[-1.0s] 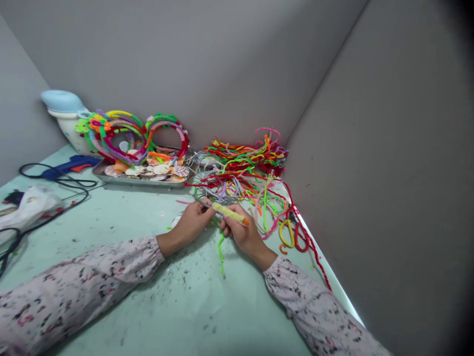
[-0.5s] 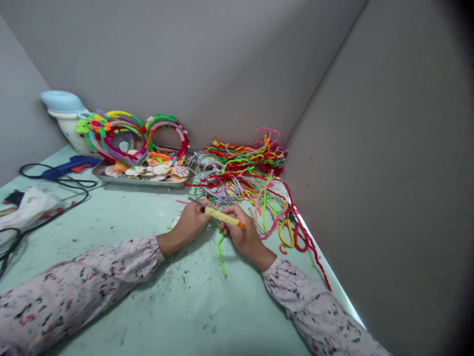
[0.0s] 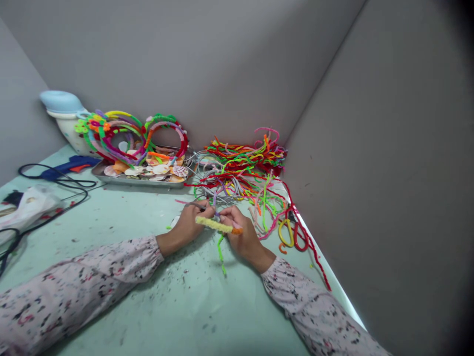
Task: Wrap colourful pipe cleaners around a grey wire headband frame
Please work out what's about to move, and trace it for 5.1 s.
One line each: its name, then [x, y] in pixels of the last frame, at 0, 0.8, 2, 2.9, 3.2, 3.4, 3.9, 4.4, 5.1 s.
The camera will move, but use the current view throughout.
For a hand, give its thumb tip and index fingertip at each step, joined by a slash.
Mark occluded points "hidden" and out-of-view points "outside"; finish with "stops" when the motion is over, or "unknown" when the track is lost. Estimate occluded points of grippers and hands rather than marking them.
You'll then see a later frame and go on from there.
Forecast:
partly wrapped wire headband: [231, 222] [235, 223] [241, 212] [239, 215] [238, 217] [237, 218] [238, 222] stops
left hand: [213, 209]/[207, 216] [216, 206]/[209, 218] [218, 210]/[216, 202] [218, 207]/[221, 204] stops
right hand: [223, 218]/[220, 217] [223, 218]/[221, 214] [229, 208]/[225, 215] [228, 209]/[225, 211] [229, 211]/[223, 212] [228, 213]/[223, 211] stops

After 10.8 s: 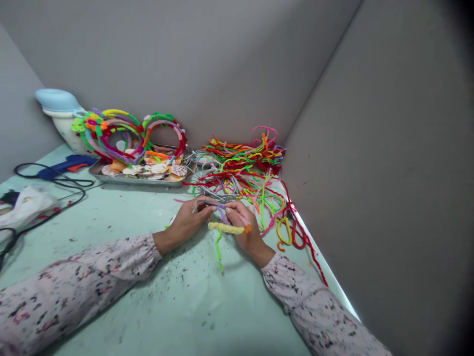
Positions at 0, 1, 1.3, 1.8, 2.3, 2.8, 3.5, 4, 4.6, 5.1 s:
partly wrapped wire headband: [239, 215] [236, 216] [236, 218] [234, 220] [234, 221] [233, 223] [232, 223] [231, 224] [231, 224] [234, 220]
left hand: [217, 207]/[219, 206] [217, 206]/[217, 205] [217, 205]/[216, 207] [215, 206]/[215, 208] [217, 207]/[214, 209] [213, 207]/[212, 212] [214, 205]/[210, 214] [213, 204]/[207, 214] [213, 203]/[206, 214] [214, 204]/[210, 212]
right hand: [228, 209]/[224, 211] [226, 213]/[222, 214] [225, 213]/[220, 210] [224, 215]/[219, 212] [224, 214]/[219, 212] [223, 216]/[218, 212] [223, 217]/[218, 213] [221, 217]/[217, 213] [222, 217]/[217, 213] [225, 214]/[220, 211]

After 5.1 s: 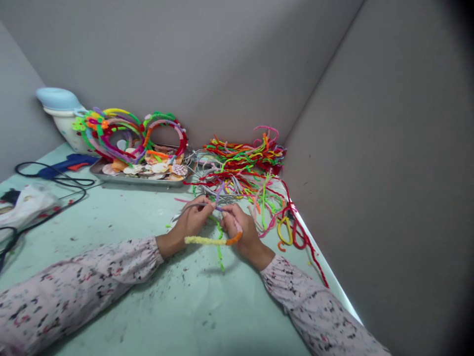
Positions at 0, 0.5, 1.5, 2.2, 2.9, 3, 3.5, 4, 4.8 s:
left hand: [215, 204]/[211, 212] [213, 209]/[215, 205] [214, 207]/[218, 204] [214, 206]/[218, 205] [215, 204]/[219, 205] [216, 204]/[219, 205] [216, 203]/[219, 205] [217, 203]/[218, 206] [216, 202]/[215, 210]

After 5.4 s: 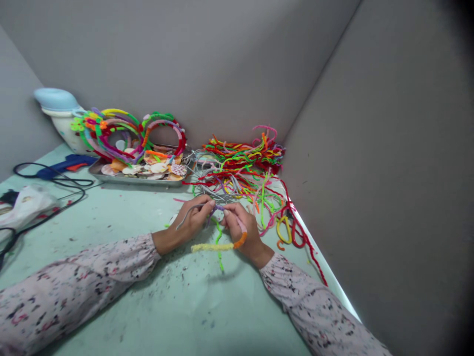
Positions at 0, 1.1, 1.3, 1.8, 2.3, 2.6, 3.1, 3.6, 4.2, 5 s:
partly wrapped wire headband: [238, 220] [237, 219] [237, 219] [236, 218] [237, 219] [237, 218] [243, 209] stops
purple pipe cleaner: [218, 207] [212, 214] [212, 214] [212, 214] [212, 214] [214, 214] [218, 211] [220, 210] [221, 209] [220, 205]
left hand: [215, 201]/[211, 214] [215, 203]/[208, 214] [214, 203]/[209, 215] [214, 204]/[212, 216] [215, 204]/[211, 216] [216, 205]/[210, 217] [215, 211]/[216, 215] [217, 209]/[218, 209] stops

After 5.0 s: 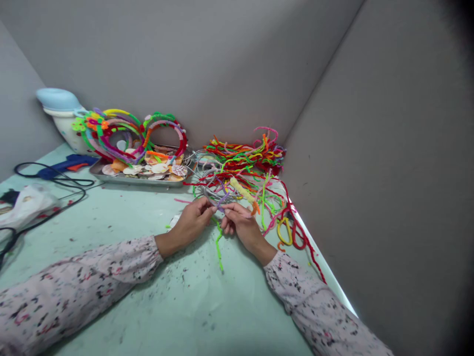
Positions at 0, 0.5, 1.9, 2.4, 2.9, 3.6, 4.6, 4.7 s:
partly wrapped wire headband: [240, 211] [237, 215] [233, 219] [240, 213] [235, 210] [239, 215] stops
purple pipe cleaner: [221, 206] [219, 207] [216, 215] [218, 211] [213, 207] [216, 206] stops
left hand: [217, 208]/[213, 214] [217, 208]/[216, 211] [212, 208]/[212, 213] [214, 206]/[208, 220] [207, 204]/[203, 215] [215, 206]/[207, 221] stops
right hand: [225, 210]/[221, 211] [225, 212]/[219, 214] [222, 220]/[217, 217] [227, 209]/[222, 211] [221, 212]/[220, 215] [222, 211]/[219, 216] [221, 212]/[219, 220] [223, 210]/[222, 222]

